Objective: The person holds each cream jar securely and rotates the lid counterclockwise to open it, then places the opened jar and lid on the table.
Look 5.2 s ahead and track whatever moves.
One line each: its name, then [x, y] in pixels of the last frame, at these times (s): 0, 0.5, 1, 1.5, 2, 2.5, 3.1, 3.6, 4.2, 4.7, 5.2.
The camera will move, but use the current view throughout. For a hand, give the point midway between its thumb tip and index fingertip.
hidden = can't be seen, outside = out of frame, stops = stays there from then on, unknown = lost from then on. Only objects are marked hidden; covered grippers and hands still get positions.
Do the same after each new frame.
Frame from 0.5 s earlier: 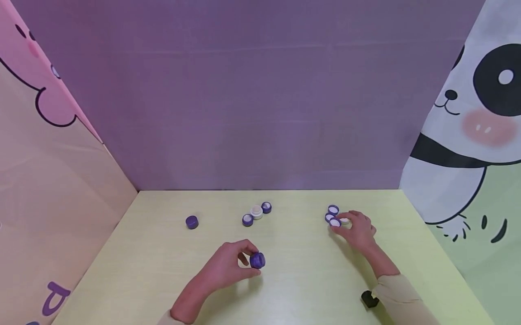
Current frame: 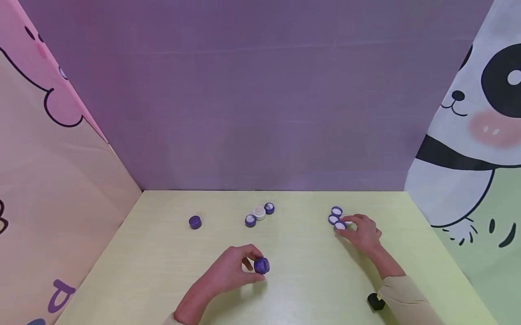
small purple cream jar: [261, 266] [263, 270] [268, 273] [268, 275] [265, 278] [261, 274] [248, 264] [234, 244] [226, 232] [228, 221] [234, 218]
left hand: [258, 266] [258, 270] [263, 274] [263, 275] [261, 278] [258, 274] [245, 262] [231, 244] [225, 232] [226, 221] [231, 217]
right hand: [330, 223] [330, 223] [330, 224] [330, 225] [332, 226] [325, 231] [307, 233] [305, 242] [303, 249] [293, 252] [276, 265]

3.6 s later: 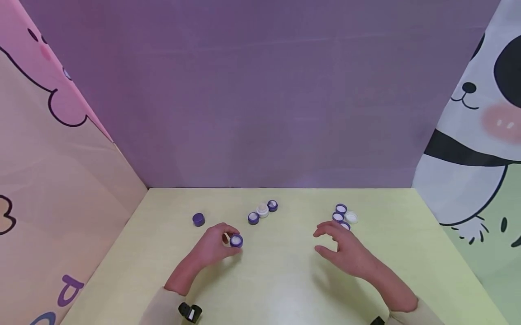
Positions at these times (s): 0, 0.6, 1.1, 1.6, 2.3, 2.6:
small purple cream jar: [236, 241] [229, 230] [231, 219] [237, 215] [238, 215] [241, 215]
left hand: [234, 241] [227, 229] [229, 219] [234, 215] [237, 215] [238, 215]
right hand: [307, 240] [305, 247] [294, 250] [278, 263] [278, 274] [279, 276]

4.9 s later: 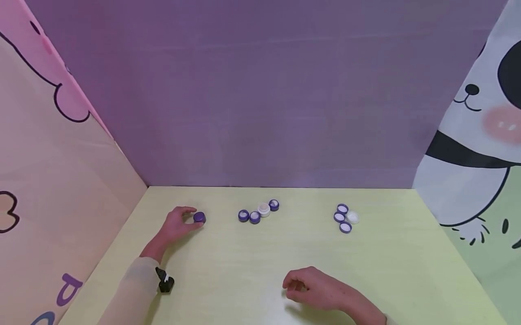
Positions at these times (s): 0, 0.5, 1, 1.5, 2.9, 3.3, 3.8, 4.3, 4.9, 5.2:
small purple cream jar: [199, 219] [200, 219] [201, 218] [209, 221] [243, 245] [253, 254] [274, 256] [277, 259] stops
purple lid with white liner: [199, 216] [200, 216] [201, 214] [210, 218] [248, 243] [260, 253] [280, 256] [283, 258] stops
left hand: [195, 215] [196, 217] [198, 216] [207, 219] [241, 245] [252, 253] [271, 256] [276, 258] [276, 260] [275, 263]
right hand: [278, 288] [273, 284] [293, 280] [300, 284] [284, 281] [279, 275] [278, 256] [275, 258] stops

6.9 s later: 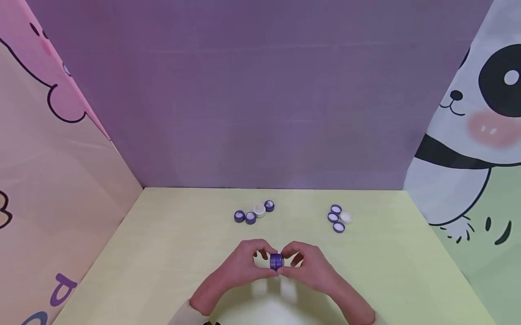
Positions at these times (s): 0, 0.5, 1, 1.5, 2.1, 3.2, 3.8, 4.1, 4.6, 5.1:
purple lid with white liner: [280, 261] [281, 259] [282, 260] [282, 260] [281, 261] [282, 263] [283, 266] [283, 264] [286, 263] [301, 254]
right hand: [272, 259] [275, 251] [272, 257] [276, 254] [273, 261] [277, 261] [275, 268] [272, 265] [275, 262] [291, 252]

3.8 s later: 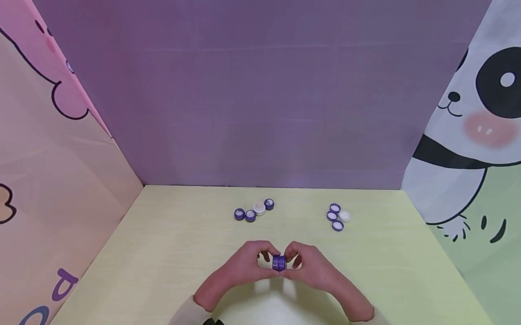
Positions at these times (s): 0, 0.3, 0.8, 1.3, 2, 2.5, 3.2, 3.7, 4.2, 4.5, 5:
small purple cream jar: [277, 263] [276, 262] [276, 260] [275, 257] [275, 259] [274, 260] [272, 264] [262, 269] [263, 275] [261, 277] [258, 277]
purple lid with white liner: [282, 263] [283, 261] [286, 259] [300, 251] [322, 234] [335, 232] [349, 225] stops
left hand: [273, 263] [273, 263] [271, 260] [271, 256] [270, 258] [270, 259] [267, 263] [257, 268] [259, 273] [257, 276] [254, 277]
right hand: [275, 265] [272, 262] [275, 259] [290, 249] [312, 234] [325, 231] [339, 225] stops

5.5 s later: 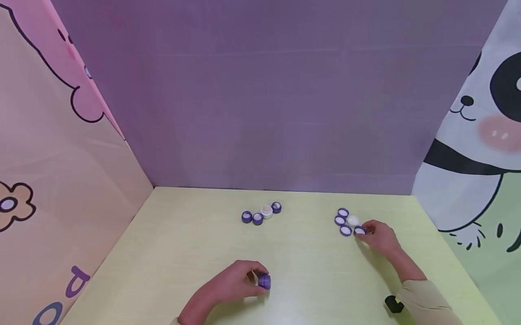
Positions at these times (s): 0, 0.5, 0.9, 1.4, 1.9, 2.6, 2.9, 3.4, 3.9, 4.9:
small purple cream jar: [264, 282] [262, 285] [258, 288] [252, 278] [248, 258] [246, 238] [246, 236] [247, 232] [247, 229] [249, 227]
left hand: [260, 280] [258, 284] [254, 287] [249, 277] [244, 257] [243, 237] [243, 234] [243, 230] [243, 228] [245, 225]
right hand: [350, 230] [350, 231] [350, 232] [347, 233] [343, 241] [340, 252] [336, 253] [328, 256] [317, 260] [301, 272]

